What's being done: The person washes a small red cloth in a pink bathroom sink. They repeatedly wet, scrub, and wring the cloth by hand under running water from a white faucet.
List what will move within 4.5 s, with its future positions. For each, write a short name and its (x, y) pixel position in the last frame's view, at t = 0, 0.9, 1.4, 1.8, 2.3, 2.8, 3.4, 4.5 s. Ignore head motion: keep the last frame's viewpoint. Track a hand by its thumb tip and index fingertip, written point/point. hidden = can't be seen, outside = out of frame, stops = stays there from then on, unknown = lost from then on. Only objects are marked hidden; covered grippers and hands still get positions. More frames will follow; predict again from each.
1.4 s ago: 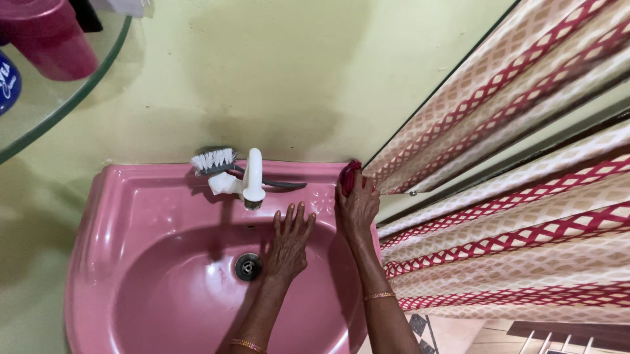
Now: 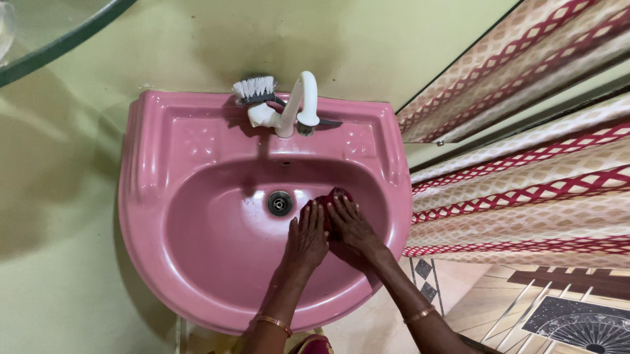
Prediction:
small dark red cloth: (329, 205) (310, 226) (289, 225) (254, 199) (256, 202) (253, 203) (254, 216) (307, 204)
left hand: (327, 235)/(321, 210) (308, 257)/(300, 225) (270, 246)/(279, 223) (255, 223)/(253, 199) (248, 221)/(255, 200) (249, 231)/(253, 202) (241, 247)/(249, 214) (305, 226)/(308, 204)
right hand: (332, 228)/(328, 200) (307, 244)/(307, 227) (284, 239)/(281, 214) (257, 222)/(258, 197) (259, 226)/(258, 199) (259, 230)/(257, 203) (264, 245)/(252, 216) (315, 225)/(311, 199)

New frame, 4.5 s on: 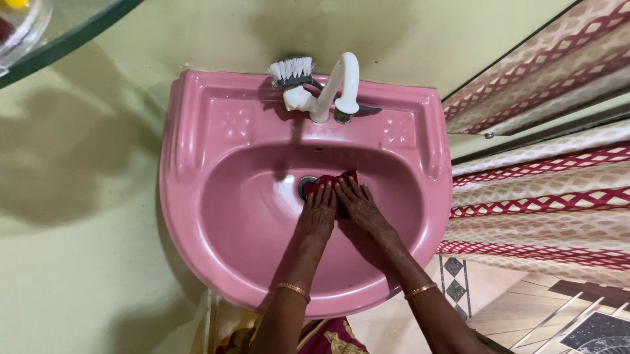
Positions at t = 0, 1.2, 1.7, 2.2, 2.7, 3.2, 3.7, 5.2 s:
small dark red cloth: (333, 188) (298, 214) (290, 211) (270, 182) (271, 178) (268, 186) (261, 183) (267, 188)
left hand: (330, 210)/(335, 187) (287, 238)/(297, 215) (282, 232)/(290, 203) (265, 206)/(270, 179) (259, 200)/(256, 173) (257, 199)/(254, 173) (255, 198)/(254, 172) (264, 210)/(269, 186)
right hand: (340, 210)/(338, 183) (295, 245)/(303, 213) (294, 238)/(292, 207) (273, 206)/(270, 181) (271, 187)/(288, 162) (273, 192)/(288, 173) (270, 202)/(268, 169) (277, 216)/(267, 184)

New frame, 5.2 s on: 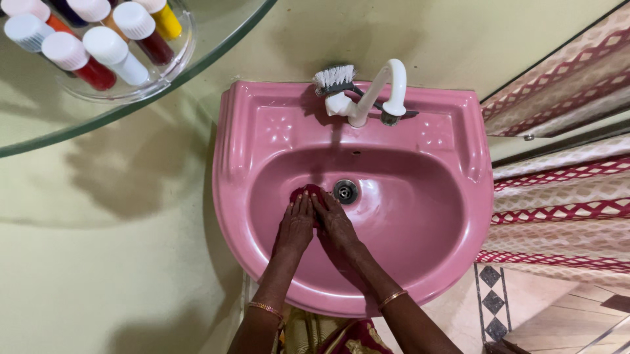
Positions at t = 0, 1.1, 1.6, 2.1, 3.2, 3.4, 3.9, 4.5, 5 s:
small dark red cloth: (309, 198) (308, 196) (302, 204) (309, 195) (321, 213) (324, 211) (333, 219) (349, 215) (365, 206)
left hand: (304, 219)/(309, 196) (304, 217)/(309, 191) (301, 231)/(304, 202) (307, 214)/(307, 191) (322, 235)/(321, 211) (325, 232)/(325, 209) (337, 241)/(334, 218) (344, 247)/(348, 217) (352, 236)/(365, 210)
right hand: (321, 224)/(312, 194) (317, 217)/(312, 189) (310, 231)/(309, 201) (317, 218)/(312, 191) (330, 239)/(328, 211) (334, 236)/(333, 208) (343, 247)/(338, 217) (354, 239)/(357, 214) (368, 222)/(369, 200)

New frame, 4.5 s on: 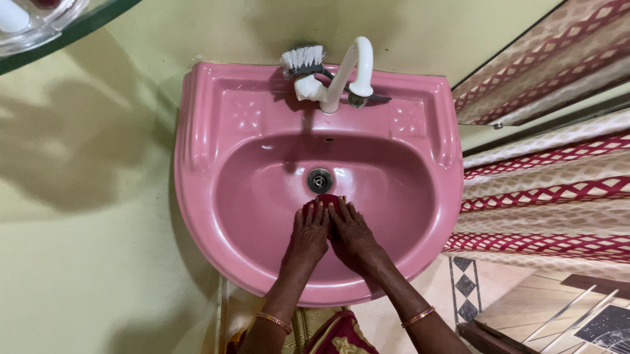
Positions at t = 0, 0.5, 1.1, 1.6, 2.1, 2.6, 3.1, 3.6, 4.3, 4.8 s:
small dark red cloth: (325, 206) (340, 196) (344, 180) (344, 202) (322, 213) (294, 197) (284, 197) (279, 186) (271, 185) (270, 200)
left hand: (321, 239)/(325, 207) (326, 227)/(340, 200) (340, 206)/(347, 180) (333, 223)/(341, 202) (315, 235)/(317, 214) (290, 219)/(291, 195) (284, 221)/(283, 193) (266, 231)/(279, 187) (268, 215)/(272, 183) (270, 227)/(268, 199)
right hand: (328, 230)/(332, 205) (344, 213)/(345, 190) (352, 194)/(347, 175) (349, 220)/(349, 197) (330, 238)/(327, 212) (299, 217)/(297, 193) (290, 223)/(288, 197) (284, 194)/(293, 183) (275, 194)/(282, 178) (275, 222)/(269, 196)

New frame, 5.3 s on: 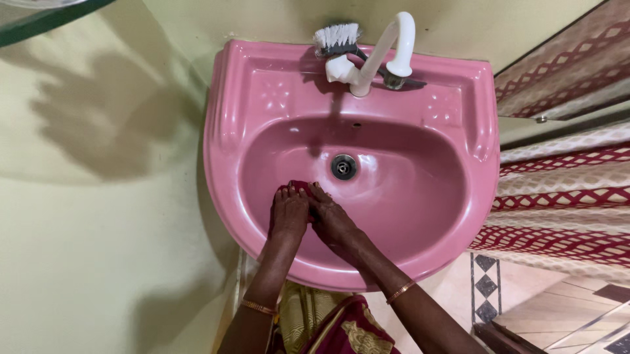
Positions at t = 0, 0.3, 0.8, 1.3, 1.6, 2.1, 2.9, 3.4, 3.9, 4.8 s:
small dark red cloth: (299, 192) (306, 194) (312, 201) (322, 197) (328, 193) (345, 195) (368, 184) (375, 171) (377, 176) (380, 191)
left hand: (303, 217)/(299, 189) (307, 215)/(301, 188) (318, 218)/(316, 212) (327, 222)/(318, 196) (329, 219)/(325, 194) (345, 224)/(340, 194) (356, 212)/(367, 186) (360, 196)/(365, 173) (372, 201)/(374, 176) (368, 208)/(376, 187)
right hand: (310, 217)/(298, 193) (316, 215)/(303, 187) (321, 227)/(313, 209) (333, 218)/(324, 195) (339, 215)/(332, 192) (354, 217)/(350, 195) (371, 206)/(370, 179) (370, 183)/(369, 162) (385, 189)/(379, 172) (389, 205)/(385, 185)

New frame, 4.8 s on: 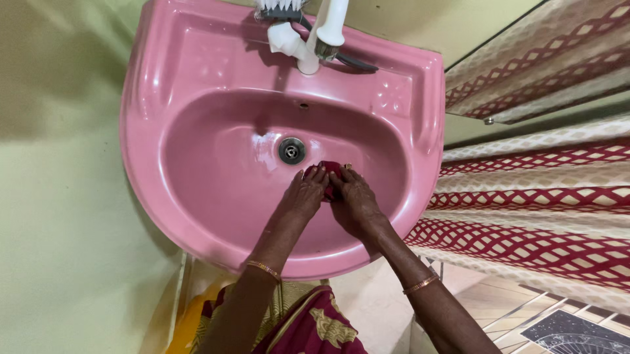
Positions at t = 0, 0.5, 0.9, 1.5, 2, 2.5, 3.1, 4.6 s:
small dark red cloth: (328, 178) (324, 198) (303, 230) (268, 198) (263, 175) (257, 161) (248, 143) (220, 146)
left hand: (316, 195)/(326, 174) (311, 208)/(319, 197) (287, 235)/(286, 231) (276, 220)/(271, 195) (261, 195)/(258, 169) (258, 172)/(253, 144) (245, 169)/(250, 142) (219, 186)/(224, 150)
right hand: (333, 193)/(331, 172) (328, 211)/(323, 193) (318, 237)/(296, 225) (280, 223)/(279, 189) (260, 197)/(256, 164) (258, 171)/(264, 143) (251, 168)/(250, 136) (225, 174)/(219, 143)

